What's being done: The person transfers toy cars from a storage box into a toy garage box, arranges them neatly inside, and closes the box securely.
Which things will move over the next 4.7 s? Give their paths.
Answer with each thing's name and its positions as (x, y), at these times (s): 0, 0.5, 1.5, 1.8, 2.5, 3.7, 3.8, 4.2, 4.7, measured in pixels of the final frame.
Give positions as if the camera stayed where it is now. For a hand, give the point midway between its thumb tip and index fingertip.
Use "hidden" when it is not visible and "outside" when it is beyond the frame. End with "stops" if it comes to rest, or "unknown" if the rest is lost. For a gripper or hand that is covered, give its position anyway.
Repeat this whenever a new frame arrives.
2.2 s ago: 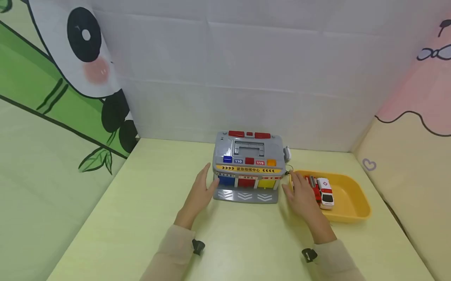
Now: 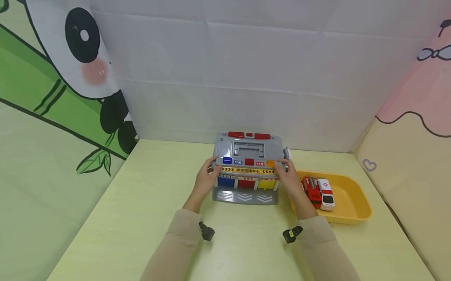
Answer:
right hand: (270, 160) (270, 162) (280, 164) (285, 165) (301, 170) (319, 181) (319, 182) (319, 186) (319, 187)

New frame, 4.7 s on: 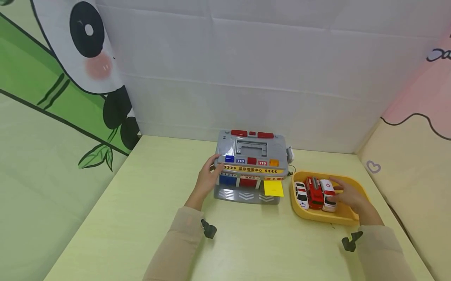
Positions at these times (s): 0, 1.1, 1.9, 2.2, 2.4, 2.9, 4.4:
white toy ambulance: (328, 195) (329, 197) (332, 197) (334, 197) (335, 197) (335, 195) (313, 199)
right hand: (322, 188) (321, 191) (324, 190) (327, 190) (330, 188) (330, 186) (307, 190)

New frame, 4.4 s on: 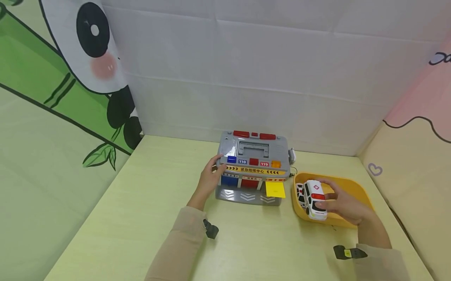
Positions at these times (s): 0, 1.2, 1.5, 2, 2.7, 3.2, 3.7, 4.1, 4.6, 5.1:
white toy ambulance: (315, 200) (298, 212) (297, 216) (291, 220) (283, 220) (279, 218) (273, 211) (273, 209) (271, 206) (271, 204)
right hand: (309, 192) (291, 203) (290, 206) (284, 211) (276, 211) (274, 208) (270, 202) (269, 198) (268, 195) (269, 194)

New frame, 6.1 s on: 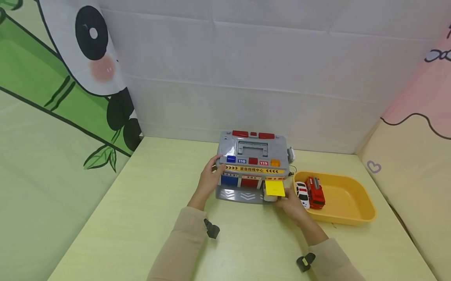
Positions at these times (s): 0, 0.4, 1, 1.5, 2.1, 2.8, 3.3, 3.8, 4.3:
right hand: (269, 197) (268, 194) (277, 187) (280, 178) (274, 169) (269, 172) stops

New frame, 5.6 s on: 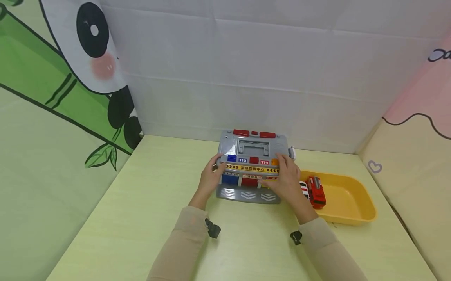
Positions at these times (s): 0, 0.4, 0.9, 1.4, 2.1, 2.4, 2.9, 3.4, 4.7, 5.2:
right hand: (261, 167) (255, 164) (257, 154) (257, 153) (257, 154) (257, 157) (262, 155) (269, 154) (295, 162) (304, 164)

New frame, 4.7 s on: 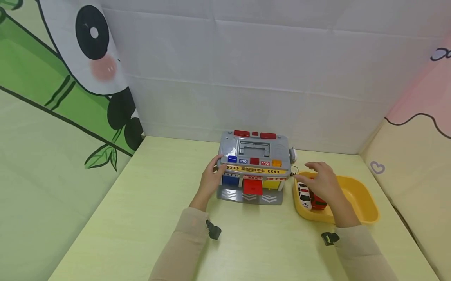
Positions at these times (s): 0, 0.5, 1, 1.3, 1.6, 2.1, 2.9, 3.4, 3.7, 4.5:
right hand: (294, 170) (304, 173) (307, 180) (307, 183) (307, 187) (307, 189) (308, 190) stops

